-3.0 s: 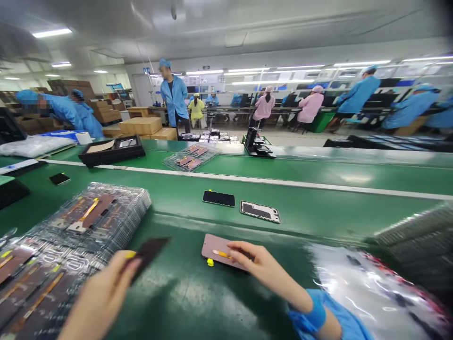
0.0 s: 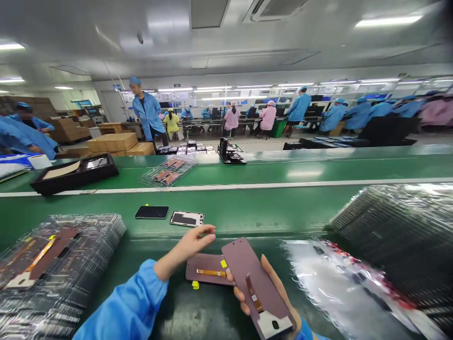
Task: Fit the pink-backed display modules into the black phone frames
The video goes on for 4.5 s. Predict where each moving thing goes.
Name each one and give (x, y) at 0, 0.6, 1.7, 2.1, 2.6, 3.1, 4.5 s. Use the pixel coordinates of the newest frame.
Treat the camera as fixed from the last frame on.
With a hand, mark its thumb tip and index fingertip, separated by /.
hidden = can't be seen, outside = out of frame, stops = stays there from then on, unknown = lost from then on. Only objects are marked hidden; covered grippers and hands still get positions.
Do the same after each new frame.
pink-backed display module: (256, 288) (260, 281) (236, 299) (233, 300) (221, 310) stops
black phone frame: (187, 218) (177, 216) (217, 322) (216, 320) (206, 304) stops
left hand: (214, 237)/(214, 229) (173, 219)/(168, 207) (201, 332)/(202, 266) (203, 331)/(203, 266) outside/(211, 271) outside/(212, 271) outside/(210, 271)
right hand: (259, 257)/(232, 279) (262, 251)/(236, 267) (240, 338)/(231, 281) (236, 339)/(227, 282) outside/(215, 293) outside/(214, 294) outside/(215, 298)

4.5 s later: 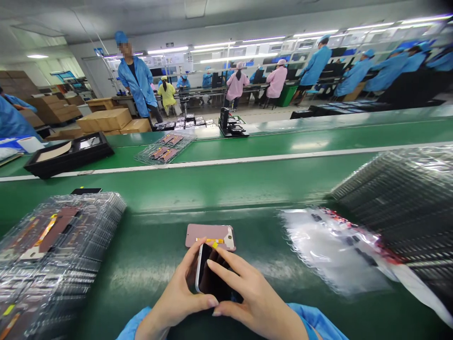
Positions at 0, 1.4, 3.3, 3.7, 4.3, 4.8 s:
pink-backed display module: (214, 276) (208, 248) (205, 201) stops
black phone frame: (200, 272) (208, 248) (205, 201) stops
pink-backed display module: hidden hidden outside (134, 292) (209, 279) (223, 291)
left hand: (215, 305)/(205, 240) (200, 252)/(210, 244) outside (114, 302)/(125, 289) (208, 269)/(214, 258) (217, 286)/(226, 276)
right hand: (216, 313)/(210, 263) (229, 257)/(217, 260) unknown

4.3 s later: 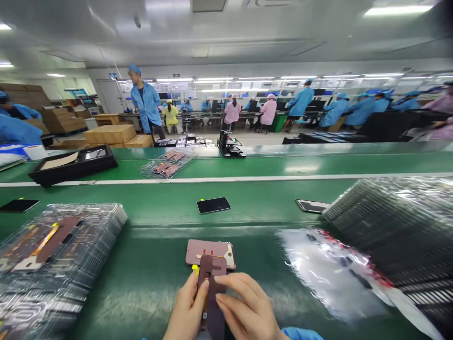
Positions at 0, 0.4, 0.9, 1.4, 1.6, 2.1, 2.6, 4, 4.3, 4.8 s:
pink-backed display module: (212, 293) (226, 308) (215, 298) (203, 280) (202, 278) (213, 271) (273, 263) (267, 264) (239, 273) (236, 291)
black phone frame: (313, 206) (313, 206) (313, 206) (313, 206) (313, 206) (313, 206) (313, 206) (235, 267) (230, 283) (225, 286)
clear protective film: hidden hidden hidden (249, 325) (329, 318) (331, 269) hidden hidden hidden hidden
left hand: (212, 283)/(216, 274) (221, 301)/(228, 294) (209, 275)/(219, 289) (202, 250)/(201, 256) (200, 250)/(198, 249) (203, 240)/(205, 238) (260, 222)/(262, 239) (192, 264)/(196, 236) (197, 292)/(203, 247) (209, 306)/(213, 252)
right hand: (232, 292)/(220, 291) (225, 267)/(221, 269) (218, 305)/(209, 303) outside (358, 269)/(349, 277) (352, 245)/(355, 244) (283, 234)/(247, 249) (273, 267)/(257, 234) (243, 304)/(235, 259) (235, 316)/(226, 268)

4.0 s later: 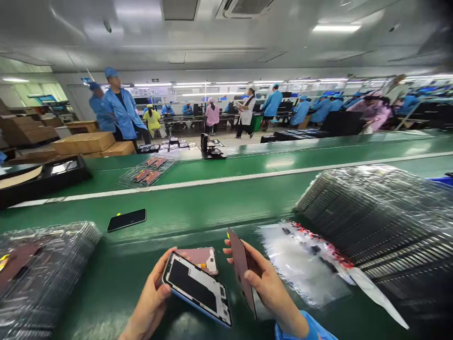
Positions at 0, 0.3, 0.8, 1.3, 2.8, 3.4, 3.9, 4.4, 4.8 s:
pink-backed display module: hidden (195, 287) (192, 308) (185, 306) (198, 304) (184, 302) (190, 272) (198, 261) (194, 258)
black phone frame: (198, 287) (182, 311) (167, 319) (169, 304) (179, 297) (180, 301) (185, 272) (195, 262) (191, 259)
left hand: (165, 285)/(174, 249) (170, 316)/(181, 261) (182, 332)/(190, 265) (193, 336)/(194, 266) outside/(194, 269) (174, 266)/(189, 261) (188, 291)/(205, 294) (202, 306)/(197, 331) (198, 299)/(195, 325)
right hand: (247, 273)/(234, 240) (219, 320)/(211, 270) (213, 335)/(204, 282) outside/(200, 288) outside/(198, 292) (218, 288)/(205, 274) (221, 284)/(215, 299) (226, 280)/(212, 289) (218, 289)/(207, 270)

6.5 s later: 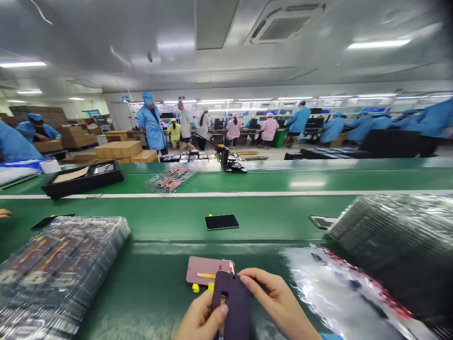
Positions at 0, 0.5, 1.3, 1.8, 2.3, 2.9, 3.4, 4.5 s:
pink-backed display module: (231, 307) (228, 310) (232, 312) (225, 314) (220, 292) (232, 284) (285, 283) (289, 272)
black phone frame: (323, 222) (323, 222) (323, 222) (323, 222) (323, 222) (323, 222) (323, 222) (234, 218)
clear protective film: hidden hidden hidden (221, 322) outside (339, 290) hidden hidden
left hand: (227, 308)/(236, 300) (228, 293)/(234, 293) (238, 306)/(239, 307) (226, 281)/(225, 294) (210, 255)/(209, 258) (213, 247)/(218, 250) (257, 223)/(263, 237) (204, 206)/(198, 202)
right hand: (240, 277)/(232, 278) (248, 301)/(235, 298) (237, 316)/(224, 308) (225, 330)/outside (405, 330)/(388, 331) (352, 268)/(358, 263) (293, 256)/(256, 268) (298, 254)/(275, 246)

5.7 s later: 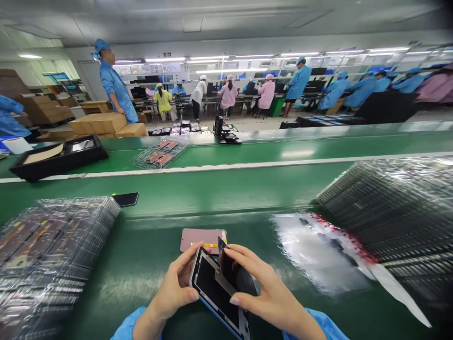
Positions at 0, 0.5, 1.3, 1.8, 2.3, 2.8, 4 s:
pink-backed display module: hidden (231, 282) (222, 280) (223, 282) (223, 283) (222, 284) (213, 253)
black phone frame: (216, 293) (210, 285) (204, 275) (204, 275) (204, 276) (209, 277) (210, 254)
left hand: (193, 298)/(203, 245) (197, 292)/(203, 241) (209, 301)/(210, 245) (209, 300)/(210, 245) (212, 309)/(211, 248) (213, 313)/(211, 249) (198, 252)/(215, 258)

